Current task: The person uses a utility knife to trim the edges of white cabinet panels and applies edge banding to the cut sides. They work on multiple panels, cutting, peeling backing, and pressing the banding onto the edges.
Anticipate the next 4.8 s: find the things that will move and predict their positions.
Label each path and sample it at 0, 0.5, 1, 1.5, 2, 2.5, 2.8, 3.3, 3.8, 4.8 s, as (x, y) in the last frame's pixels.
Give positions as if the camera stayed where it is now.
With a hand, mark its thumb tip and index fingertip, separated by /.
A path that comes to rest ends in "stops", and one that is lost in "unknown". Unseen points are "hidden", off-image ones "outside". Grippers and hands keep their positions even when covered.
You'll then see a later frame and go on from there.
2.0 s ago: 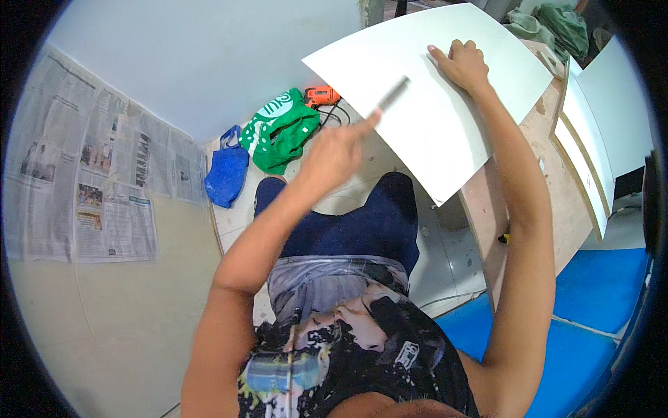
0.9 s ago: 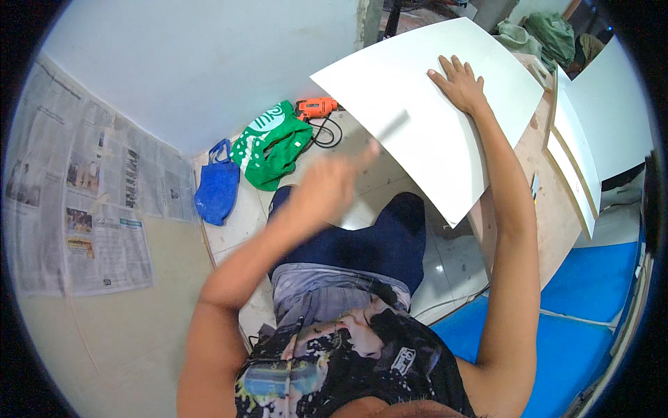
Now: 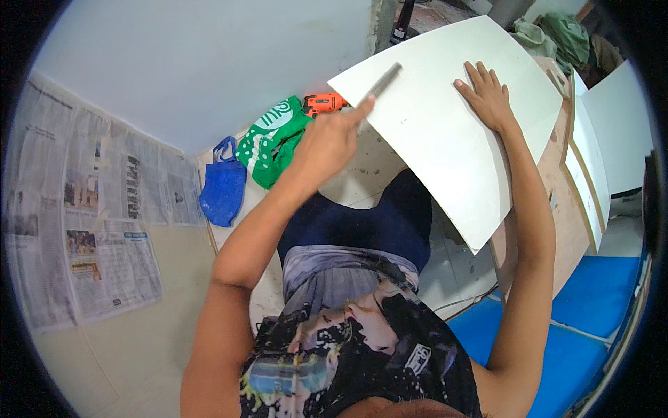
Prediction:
white cabinet panel: (454, 120) (460, 125) (456, 119) (462, 122) (459, 115) (464, 119) (465, 115) (467, 118) (450, 111) (433, 98)
metal file with black and yellow handle: (361, 107) (373, 184) (342, 92) (337, 141) (334, 77) (340, 103) (318, 97) (341, 93) (347, 92) (331, 98)
left hand: (350, 148)/(373, 120) (348, 204)/(379, 179) (333, 124)/(352, 99) (327, 152)/(347, 126) (322, 93)/(338, 72) (326, 121)/(343, 97) (338, 89)/(339, 93) (362, 94)/(356, 105) (355, 98)/(353, 106) (326, 120)/(333, 89)
right hand: (455, 87)/(470, 67) (428, 53)/(436, 37) (422, 47)/(422, 34) (429, 51)/(430, 40) (423, 48)/(425, 36) (431, 54)/(433, 42) (431, 51)/(432, 39) (434, 52)/(435, 40) (379, 89)/(373, 64) (361, 103)/(361, 41)

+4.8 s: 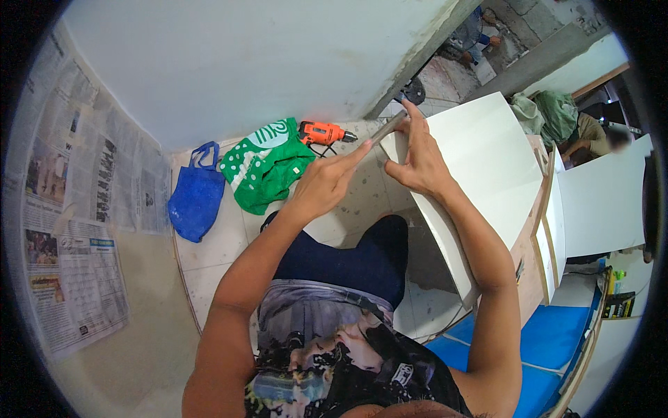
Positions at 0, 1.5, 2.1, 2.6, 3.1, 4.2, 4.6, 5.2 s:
metal file with black and yellow handle: (363, 148) (377, 174) (388, 187) (363, 160) (336, 172) (502, 235) (515, 254) (529, 253)
left hand: (351, 168)/(369, 140) (364, 194)/(389, 163) (365, 190)/(388, 162) (353, 159)/(369, 142) (330, 172)/(342, 157) (517, 254)/(521, 243) (511, 291)/(510, 282) (551, 268)/(549, 258)
right hand: (391, 161)/(411, 99) (436, 107)/(420, 91) (441, 111)/(422, 93) (444, 115)/(427, 93) (394, 162)/(394, 134) (447, 309)/(468, 285) (424, 325)/(438, 318) (471, 318)/(485, 303)

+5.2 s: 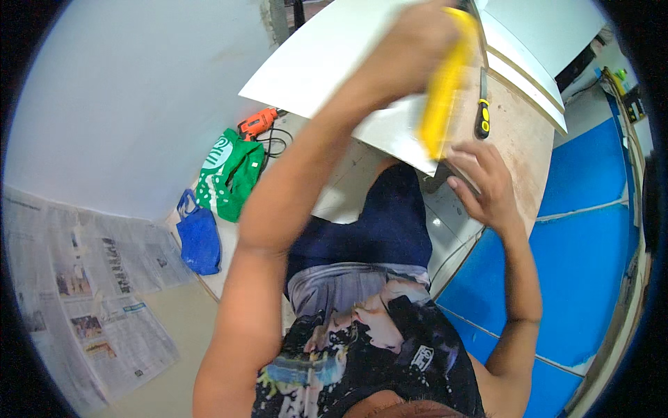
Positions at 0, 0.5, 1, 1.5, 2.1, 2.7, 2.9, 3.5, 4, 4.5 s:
white cabinet panel: (365, 63) (365, 63) (364, 84) (363, 81) (359, 81) (361, 88) (366, 84) (369, 78) stops
yellow utility knife: (447, 84) (300, 180) (343, 199) (387, 218) (209, 150) (280, 168) (377, 200) (313, 167) (241, 139) (389, 201)
left hand: (464, 53)/(458, 49) (296, 151)/(301, 140) (364, 190)/(346, 161) (404, 194)/(407, 161) (220, 99)/(215, 95) (292, 122)/(293, 108) (397, 177)/(405, 155) (323, 129)/(317, 119) (240, 98)/(231, 94) (428, 189)/(436, 174)
right hand: (448, 185)/(448, 156) (384, 158)/(347, 97) (255, 112)/(245, 75) (249, 98)/(244, 74) (242, 59)/(247, 65) (251, 72)/(237, 59) (250, 63)/(239, 53) (248, 57)/(247, 60) (248, 54)/(247, 56) (244, 54)/(243, 54)

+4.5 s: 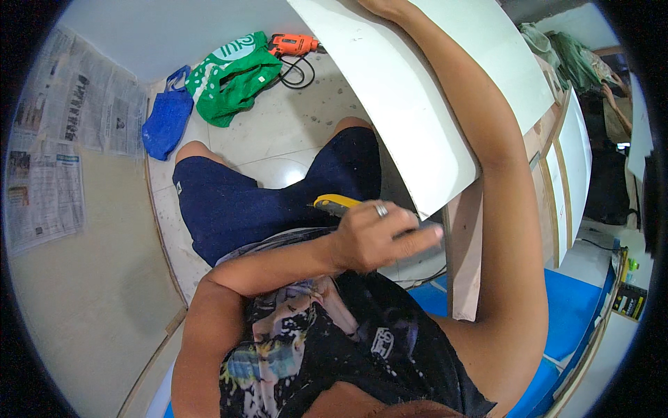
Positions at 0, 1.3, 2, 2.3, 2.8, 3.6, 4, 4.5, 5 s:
white cabinet panel: (433, 78) (450, 86) (450, 75) (447, 72) (454, 86) (446, 76) (447, 75) (439, 81) (449, 73)
yellow utility knife: (365, 212) (347, 144) (332, 122) (261, 14) (317, 84) (309, 108) (267, 15) (362, 179) (234, 190)
left hand: (413, 231)/(433, 224) (380, 125)/(386, 111) (371, 97)/(368, 81) outside (345, 62)/(343, 47) (354, 78)/(355, 64) outside (404, 191)/(419, 185) (260, 170)/(260, 157)
right hand: outside outside outside outside outside outside outside outside (404, 175)/(388, 114)

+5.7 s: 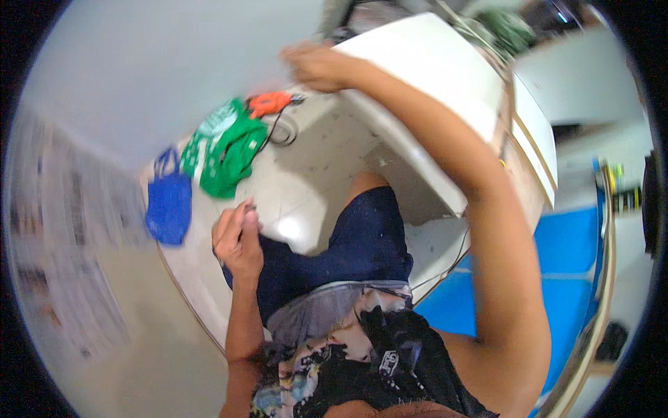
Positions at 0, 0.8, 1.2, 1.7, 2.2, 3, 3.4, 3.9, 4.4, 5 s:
white cabinet panel: (423, 94) (423, 94) (423, 94) (393, 100) (431, 65) outside outside (326, 417) (320, 417) outside
yellow utility knife: (238, 225) (510, 196) (503, 186) stops
left hand: (249, 209)/(246, 197) (541, 181)/(538, 183) (437, 96)/(431, 98) (325, 68)/(301, 72) (381, 2)/(358, 10) unknown
right hand: (301, 80)/(286, 54) (283, 111)/(299, 74) (428, 232)/(427, 203) (404, 216)/(395, 226) (509, 133)/(489, 164) unknown

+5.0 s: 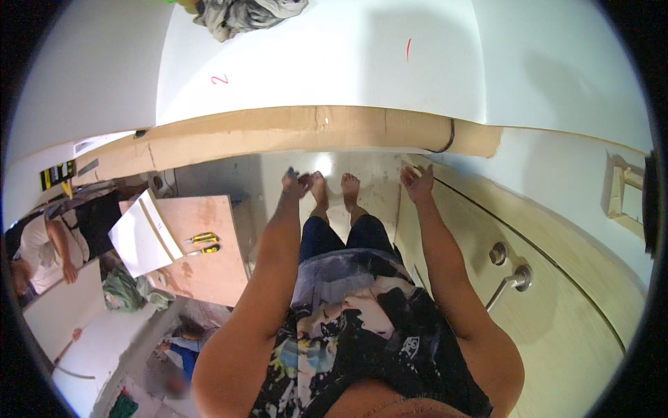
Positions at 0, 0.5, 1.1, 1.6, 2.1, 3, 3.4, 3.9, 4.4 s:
left hand: (291, 165)/(300, 172) (270, 258)/(272, 258) (218, 349)/(223, 347) outside outside (268, 327)/(274, 322) (309, 303)/(316, 299) (308, 300)/(313, 296) (302, 300)/(305, 296)
right hand: (428, 161)/(415, 163) (353, 162)/(380, 139) (273, 209)/(276, 193) (305, 217)/(313, 206) (248, 221)/(253, 210) (266, 214)/(278, 208) (250, 240)/(249, 228) (265, 246)/(264, 234) (248, 249)/(251, 240)

